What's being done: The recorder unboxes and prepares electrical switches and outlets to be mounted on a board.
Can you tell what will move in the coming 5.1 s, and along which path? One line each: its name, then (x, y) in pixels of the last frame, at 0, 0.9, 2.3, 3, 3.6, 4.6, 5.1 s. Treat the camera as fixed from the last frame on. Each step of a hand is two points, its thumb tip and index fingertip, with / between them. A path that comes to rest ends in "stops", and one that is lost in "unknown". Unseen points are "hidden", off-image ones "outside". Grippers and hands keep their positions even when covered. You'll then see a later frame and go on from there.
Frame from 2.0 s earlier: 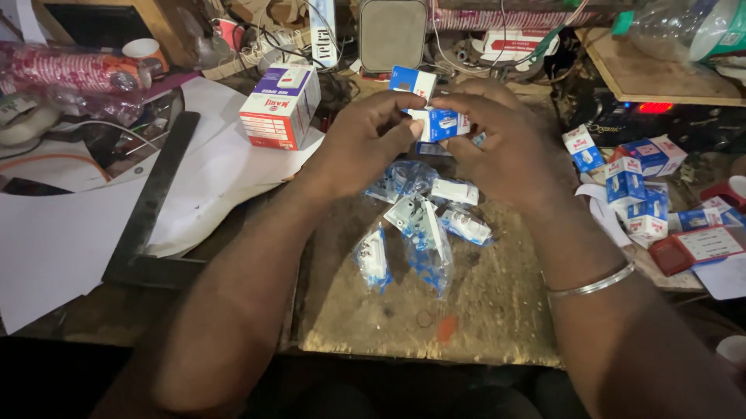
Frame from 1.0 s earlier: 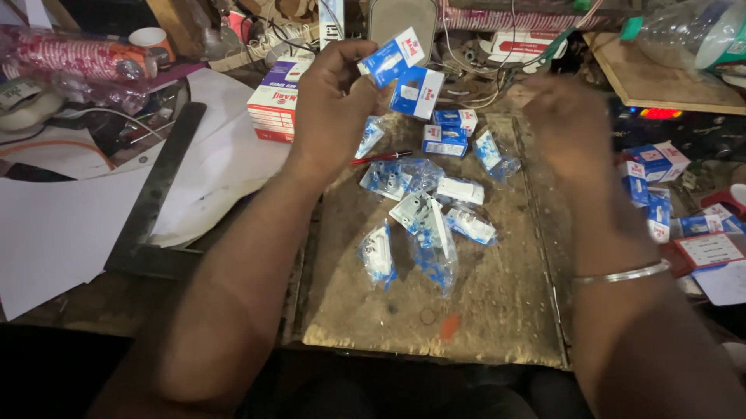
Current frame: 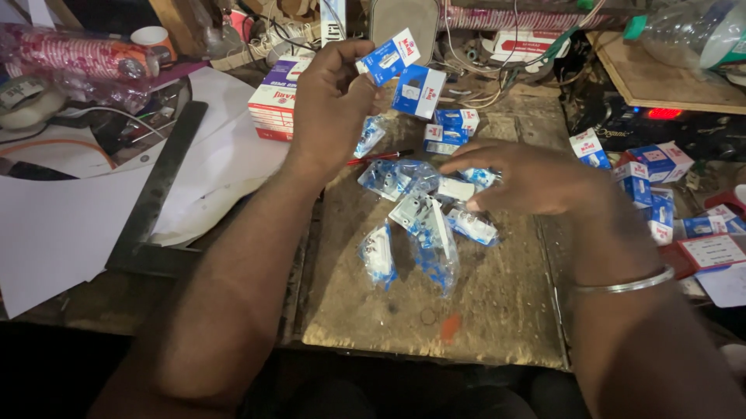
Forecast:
small blue and white switch box: (388, 58) (373, 45) stops
white electrical switch: (378, 254) (378, 254) (471, 124) (461, 153) (466, 154) (469, 145) (482, 128)
white electrical switch: (479, 178) (489, 162) stops
left hand: (373, 77)/(373, 48) (358, 67)/(357, 39) stops
right hand: (462, 213)/(441, 169) (402, 248)/(376, 218) (477, 131)/(473, 102) (467, 156)/(461, 131) (476, 154)/(482, 144) (473, 139)/(473, 129) (495, 134)/(493, 123)

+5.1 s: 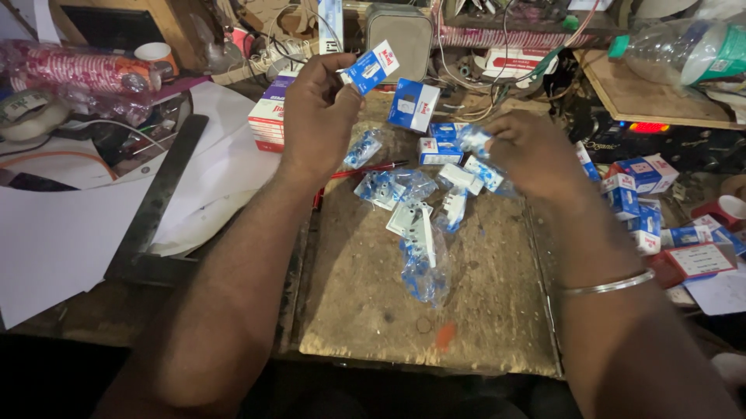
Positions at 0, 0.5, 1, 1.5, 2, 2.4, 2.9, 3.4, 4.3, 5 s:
small blue and white switch box: (369, 68) (371, 69) (371, 67) (422, 124) (380, 81) (376, 75) (344, 45) (332, 44) (354, 93) (359, 120)
white electrical switch: (476, 142) (493, 160) stops
white socket with metal terminals: (423, 237) (423, 237) (423, 237) (423, 237) (423, 237) (423, 237) (423, 237) (423, 237) (423, 237) (426, 257)
left hand: (357, 86)/(356, 62) (357, 87)/(356, 61) (356, 86)/(355, 60) (409, 133)/(416, 112) (361, 100)/(364, 75) (363, 93)/(363, 70) (336, 71)/(329, 44) (329, 69)/(319, 46) (344, 106)/(343, 83) (404, 286)/(463, 249)
right hand: (488, 148)/(486, 138) (502, 151)/(505, 149) (474, 145)/(475, 121) (435, 167)/(437, 102) (448, 147)/(462, 81) (453, 145)/(466, 84) (521, 104)/(543, 59) (514, 102)/(526, 78) (513, 103)/(507, 103) (508, 110)/(503, 106)

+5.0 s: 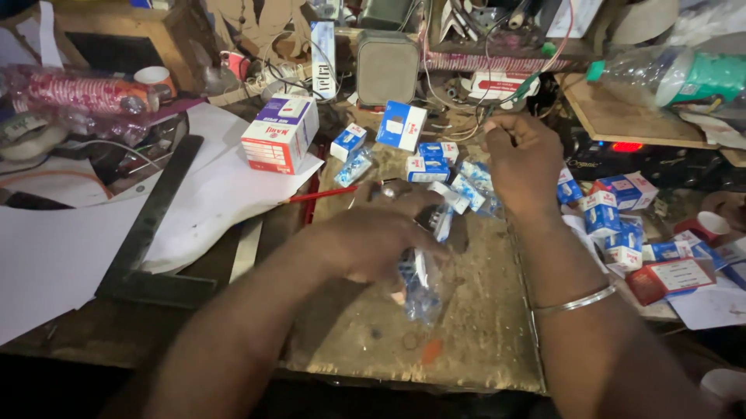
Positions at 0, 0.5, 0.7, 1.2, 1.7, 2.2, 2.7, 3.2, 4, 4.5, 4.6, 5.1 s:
white electrical switch: (353, 169) (353, 169) (353, 169) (353, 169) (361, 166) (367, 164) (387, 168) (386, 157) (404, 174) (401, 176) (400, 175) hidden
white socket with metal terminals: (417, 268) (432, 248) (437, 263) stops
large clear and blue plastic wrapper: (421, 293) (457, 216) (440, 162) (327, 76) (515, 124) (600, 244) stops
small clear and blue plastic wrapper: hidden hidden hidden hidden hidden (367, 164) (387, 168) (386, 157) (404, 174) (402, 176) (400, 175) (369, 145)
left hand: (395, 296)/(452, 260) (445, 209)/(443, 204) (429, 168)/(416, 175) (310, 99)/(308, 89) (400, 163)/(397, 149) (352, 176)/(352, 161) (373, 186)/(378, 158) (367, 171)/(370, 154) (400, 164)/(409, 160) (395, 160)/(400, 162) (391, 157)/(388, 161) (357, 116)/(348, 143)
right hand: (493, 128)/(488, 124) (486, 130)/(485, 125) (476, 133)/(475, 128) (457, 144)/(453, 133) (505, 125)/(502, 121) (659, 107)/(574, 102) (460, 137)/(442, 137) (422, 169)/(417, 155) (414, 186)/(412, 168) (408, 187)/(401, 159) (409, 185)/(406, 155) (401, 191)/(400, 166)

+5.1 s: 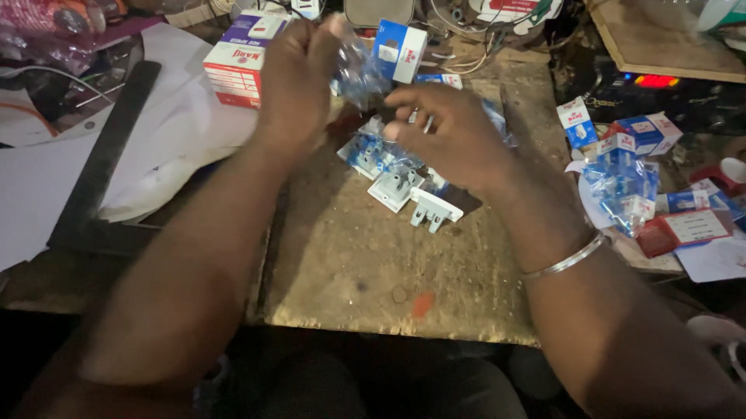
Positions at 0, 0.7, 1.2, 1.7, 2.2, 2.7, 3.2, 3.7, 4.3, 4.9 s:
white electrical switch: (436, 178) (436, 178) (440, 176) (410, 107) (426, 99) (435, 110) (440, 132) (448, 184) stops
white electrical switch: (448, 136) (448, 136) (448, 136) (448, 136) (448, 136) (448, 136) (448, 136) (448, 136) (429, 139) (400, 114)
clear and blue plastic wrapper: (394, 155) (427, 86) hidden hidden hidden hidden hidden hidden hidden hidden
small clear and blue plastic wrapper: (357, 68) (432, 80) hidden hidden hidden hidden hidden hidden hidden hidden
small clear and blue plastic wrapper: hidden hidden hidden (414, 111) (427, 97) (435, 108) (444, 126) (724, 60) hidden hidden
left hand: (341, 29)/(331, 65) (411, 155)/(407, 92) (430, 179)/(453, 180) (409, 80)/(403, 85) (396, 88)/(391, 90) (401, 128)/(410, 104) (408, 143)/(399, 127) (419, 140)/(450, 126) (415, 146)/(419, 135) (402, 96)/(402, 101)
right hand: (393, 126)/(393, 95) (447, 78)/(445, 50) (514, 29)/(498, 37) (434, 85)/(415, 81) (445, 83)/(441, 91) (451, 76)/(460, 83) (450, 98)/(455, 100) outside (438, 130)/(429, 110) (434, 108)/(428, 103)

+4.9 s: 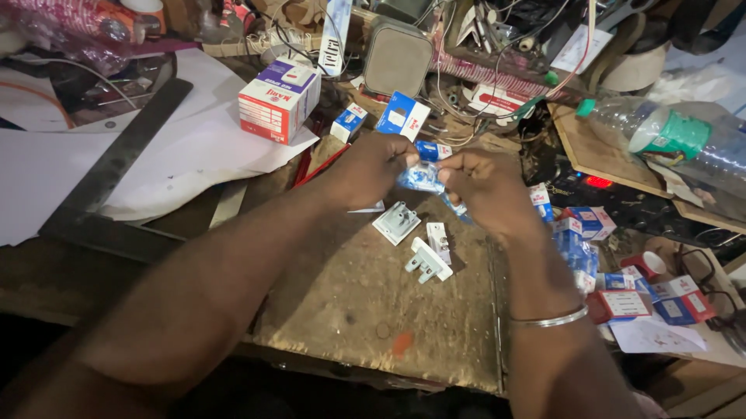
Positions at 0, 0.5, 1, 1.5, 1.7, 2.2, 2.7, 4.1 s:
white electrical switch: (466, 185) (466, 185) (466, 185) (466, 185) (466, 185) (466, 185) (466, 185) (447, 195)
white electrical switch: (457, 206) (457, 206) (457, 206) (457, 206) (457, 206) (452, 191) (424, 199) (430, 203)
white electrical switch: (422, 178) (423, 182) (388, 203) stops
left hand: (416, 162)/(413, 166) (390, 150)/(410, 117) (412, 125)/(425, 95) (425, 138)/(431, 92) (431, 154)/(431, 108) (429, 174)/(431, 140) (419, 199)/(428, 170) (401, 176)/(412, 156)
right hand: (440, 176)/(435, 171) (445, 162)/(436, 157) (448, 166)/(434, 162) (485, 168)/(481, 165) (515, 151)/(511, 147) (462, 185)/(453, 180) (481, 164)/(477, 158) (482, 182)/(471, 178)

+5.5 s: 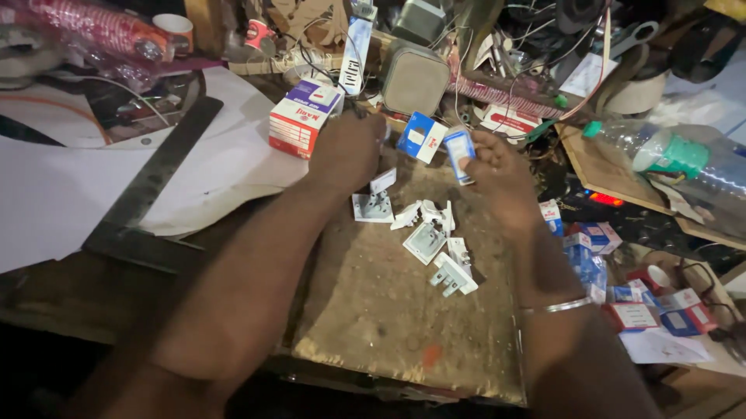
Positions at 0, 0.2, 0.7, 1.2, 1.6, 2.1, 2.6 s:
small blue and white switch box: (384, 130) (426, 134) (484, 149) (619, 146) (626, 169) (634, 164) (634, 164)
small blue and white switch box: (460, 156) (461, 146) (457, 149) (595, 147) (608, 164) stops
small blue and white switch box: hidden hidden (466, 137) (603, 160) (609, 163) (616, 166) (623, 168)
left hand: (386, 153)/(377, 136) (418, 146)/(410, 124) (448, 178)/(445, 150) (454, 184)/(449, 133) (452, 187)/(451, 136) (437, 169)/(432, 125) (405, 136)/(398, 106)
right hand: (460, 165)/(467, 139) (464, 155)/(460, 136) (458, 159)/(465, 127) (573, 156)/(618, 122) (600, 185)/(642, 137) (585, 162)/(620, 129) (441, 162)/(431, 116)

